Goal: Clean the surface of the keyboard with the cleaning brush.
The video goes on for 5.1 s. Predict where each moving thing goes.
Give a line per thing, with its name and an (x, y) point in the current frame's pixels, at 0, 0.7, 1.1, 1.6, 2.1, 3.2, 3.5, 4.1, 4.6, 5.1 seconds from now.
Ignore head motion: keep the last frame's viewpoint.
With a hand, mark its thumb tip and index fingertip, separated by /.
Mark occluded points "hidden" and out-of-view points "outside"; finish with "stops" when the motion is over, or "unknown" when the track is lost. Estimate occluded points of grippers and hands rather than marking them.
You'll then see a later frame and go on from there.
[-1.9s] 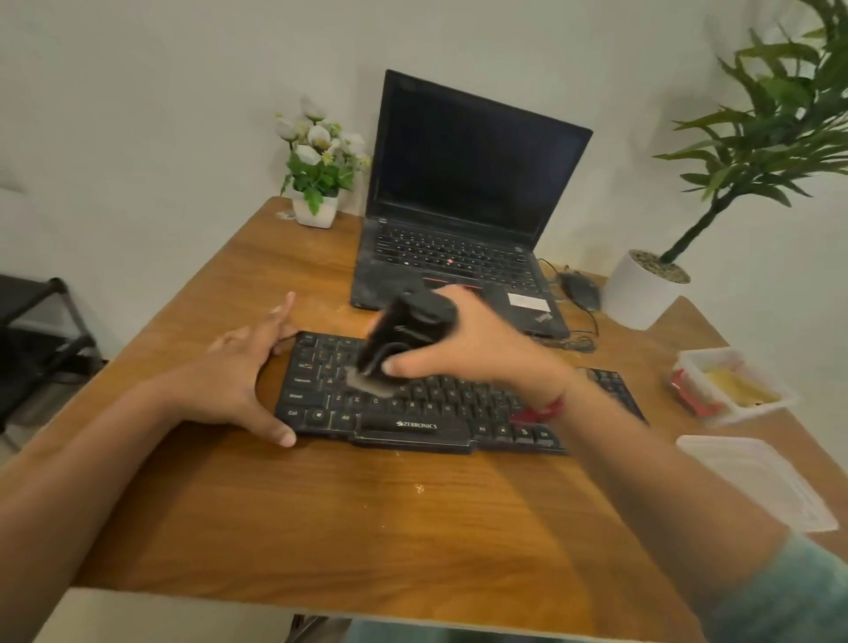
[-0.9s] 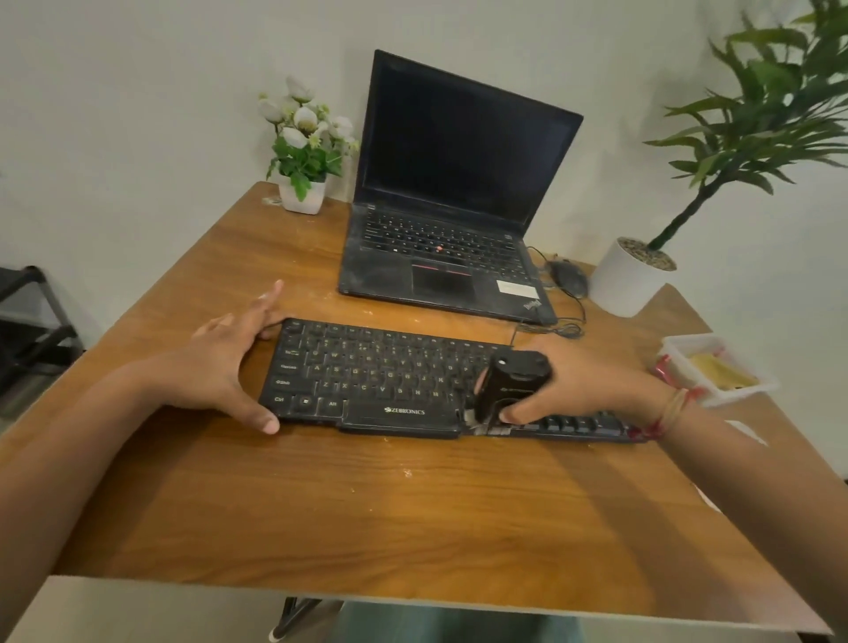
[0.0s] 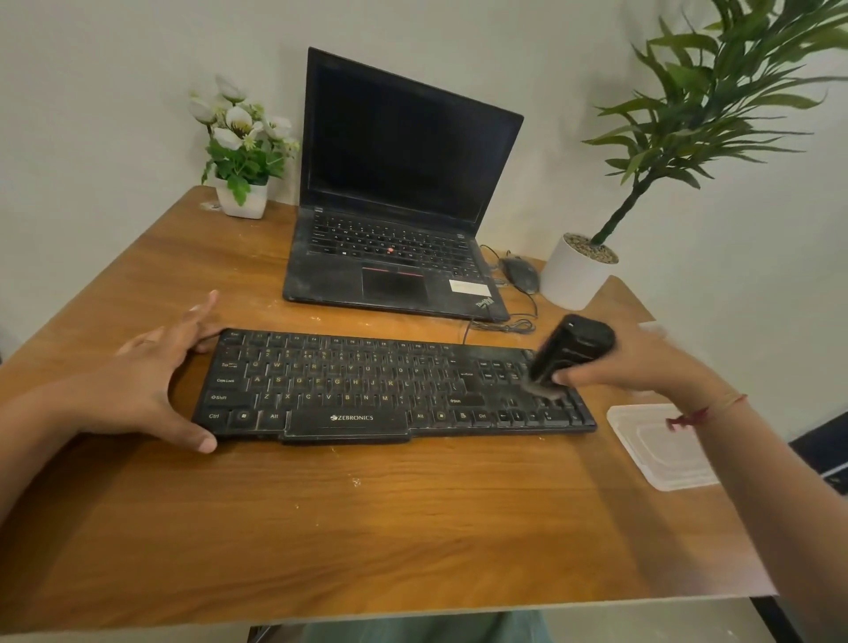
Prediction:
black cleaning brush: (567, 354) (572, 318) (608, 373) (617, 353) (546, 318) (466, 342) (434, 404) (555, 401) (609, 429) (585, 462)
right hand: (553, 386)/(549, 361) (551, 327)/(569, 322) (585, 386)/(599, 375) (586, 363)/(605, 344) (522, 332)/(550, 341) (449, 357)/(462, 340) (420, 429)/(405, 393) (546, 429)/(567, 415) (581, 455)/(607, 455) (553, 476)/(590, 454)

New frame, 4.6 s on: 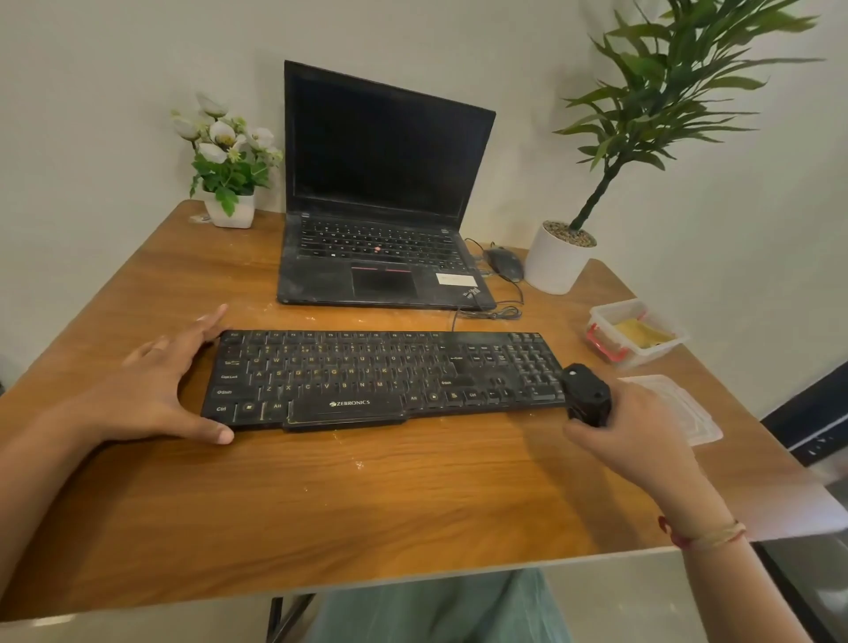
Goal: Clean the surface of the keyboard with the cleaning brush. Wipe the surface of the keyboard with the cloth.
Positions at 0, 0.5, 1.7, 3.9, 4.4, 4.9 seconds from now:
black cleaning brush: (586, 395) (569, 429) (576, 438) stops
yellow cloth: (641, 331) (641, 331) (641, 331) hidden hidden (364, 376)
right hand: (566, 423)/(588, 420) (541, 446)/(577, 424) (660, 324)/(650, 318) unknown

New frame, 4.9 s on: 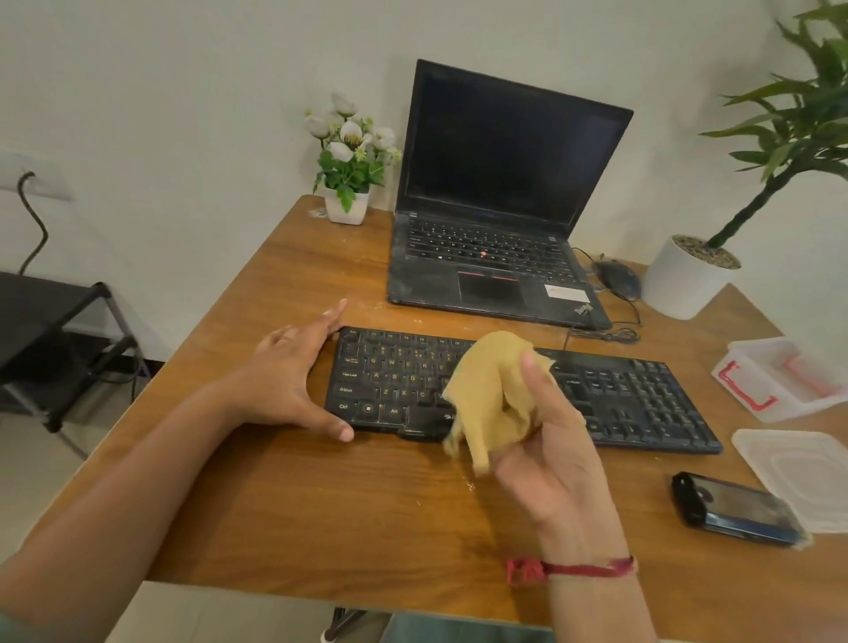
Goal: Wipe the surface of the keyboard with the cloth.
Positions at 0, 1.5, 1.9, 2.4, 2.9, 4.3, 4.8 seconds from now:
yellow cloth: (493, 395) (367, 309) (366, 313) (352, 323) (384, 321) (358, 326) (362, 335)
left hand: (356, 434)/(348, 298) (358, 428)/(346, 314) (359, 429)/(334, 285) (361, 428)/(332, 284) (360, 431)/(335, 286) (360, 430)/(326, 278) (359, 429)/(324, 279)
right hand: (522, 351)/(505, 341) (382, 310)/(378, 312) (374, 313)/(383, 321) (377, 327)/(375, 335) (408, 322)/(406, 329) (378, 336)/(381, 345) (383, 334)/(383, 348)

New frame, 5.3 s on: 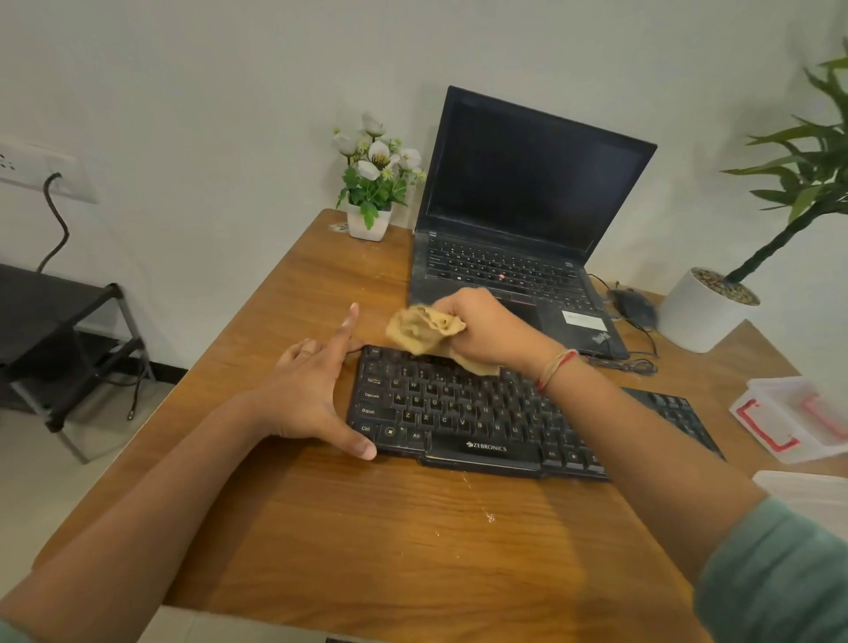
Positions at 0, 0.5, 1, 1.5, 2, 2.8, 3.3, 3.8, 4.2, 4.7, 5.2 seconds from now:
yellow cloth: (427, 330) (415, 345) (411, 335) (441, 370) (440, 382) (435, 379) (448, 383) (456, 379) (464, 387) (486, 356) (498, 354)
left hand: (379, 453)/(355, 301) (379, 457)/(357, 304) (380, 457)/(359, 303) (382, 461)/(369, 310) (381, 459)/(367, 308) (383, 456)/(367, 309) (382, 457)/(371, 310) stops
right hand: (439, 329)/(441, 347) (425, 341)/(433, 357) (417, 338)/(422, 352) (435, 365)/(445, 382) (435, 377)/(434, 387) (442, 374)/(430, 375) (465, 380)/(443, 378) (457, 373)/(463, 384) (472, 386)/(465, 391) (480, 353)/(491, 373) (490, 350)/(500, 368)

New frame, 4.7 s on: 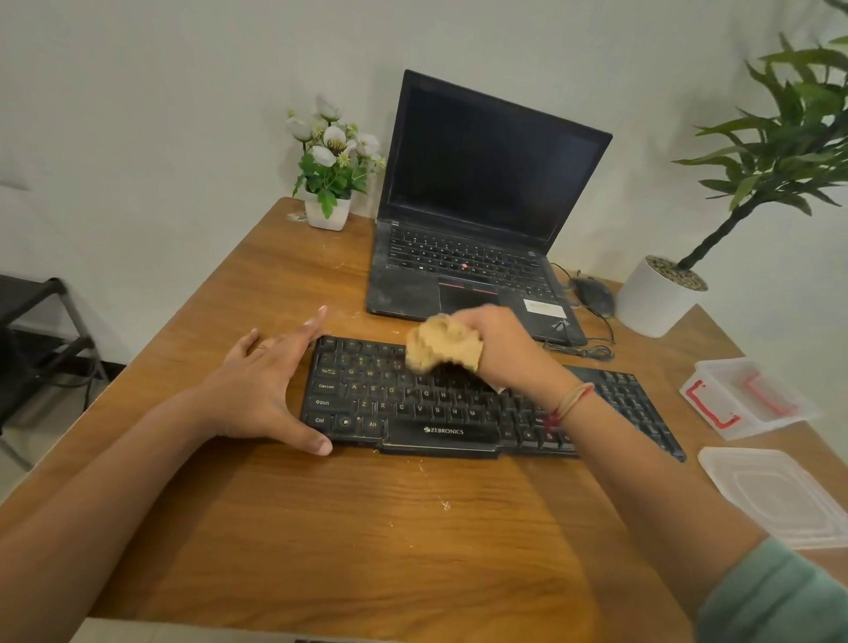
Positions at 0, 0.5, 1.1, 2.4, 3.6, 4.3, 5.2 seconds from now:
yellow cloth: (444, 345) (454, 342) (448, 378) (480, 379) (478, 368) (502, 382) (561, 369)
left hand: (333, 447)/(325, 302) (334, 448)/(326, 304) (332, 447)/(326, 305) (331, 448)/(329, 309) (329, 464)/(330, 315) (334, 452)/(342, 320) (333, 452)/(340, 320)
right hand: (438, 341)/(449, 361) (447, 338)/(456, 356) (477, 381)/(452, 379) (496, 384)/(479, 386) (499, 371)/(491, 374) (516, 383)/(508, 385) (566, 370)/(560, 375)

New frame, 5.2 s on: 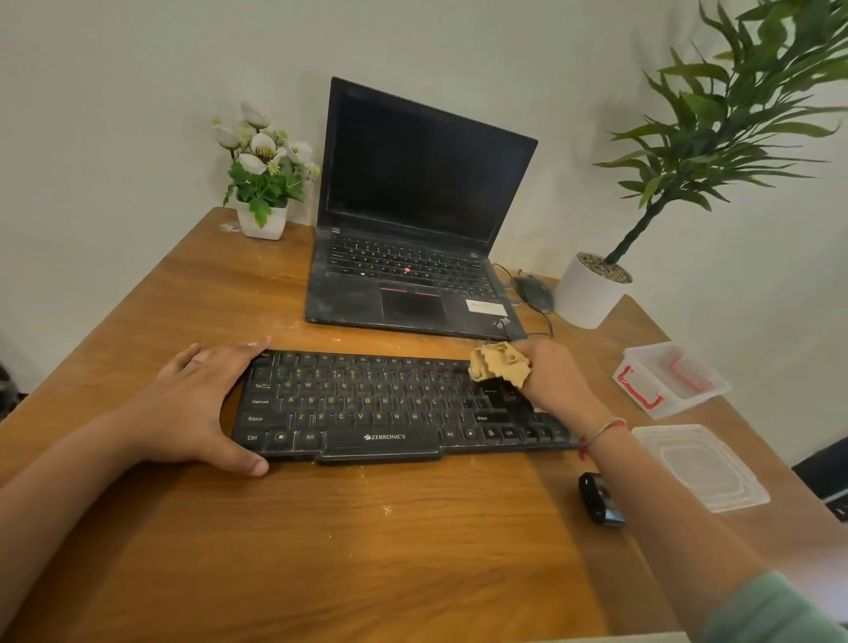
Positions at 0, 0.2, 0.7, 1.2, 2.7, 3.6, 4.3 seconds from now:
yellow cloth: (498, 365) (485, 381) (503, 372) (477, 372) (483, 368) (508, 366) (264, 383)
left hand: (264, 468)/(272, 331) (264, 466)/(271, 332) (266, 467)/(272, 329) (265, 467)/(271, 330) (262, 468)/(271, 331) (265, 470)/(274, 331) (270, 466)/(240, 299)
right hand: (503, 365)/(498, 371) (493, 385)/(482, 380) (522, 372)/(515, 370) (498, 369)/(493, 371) (500, 370)/(492, 364) (537, 374)/(528, 365) (281, 365)/(266, 361)

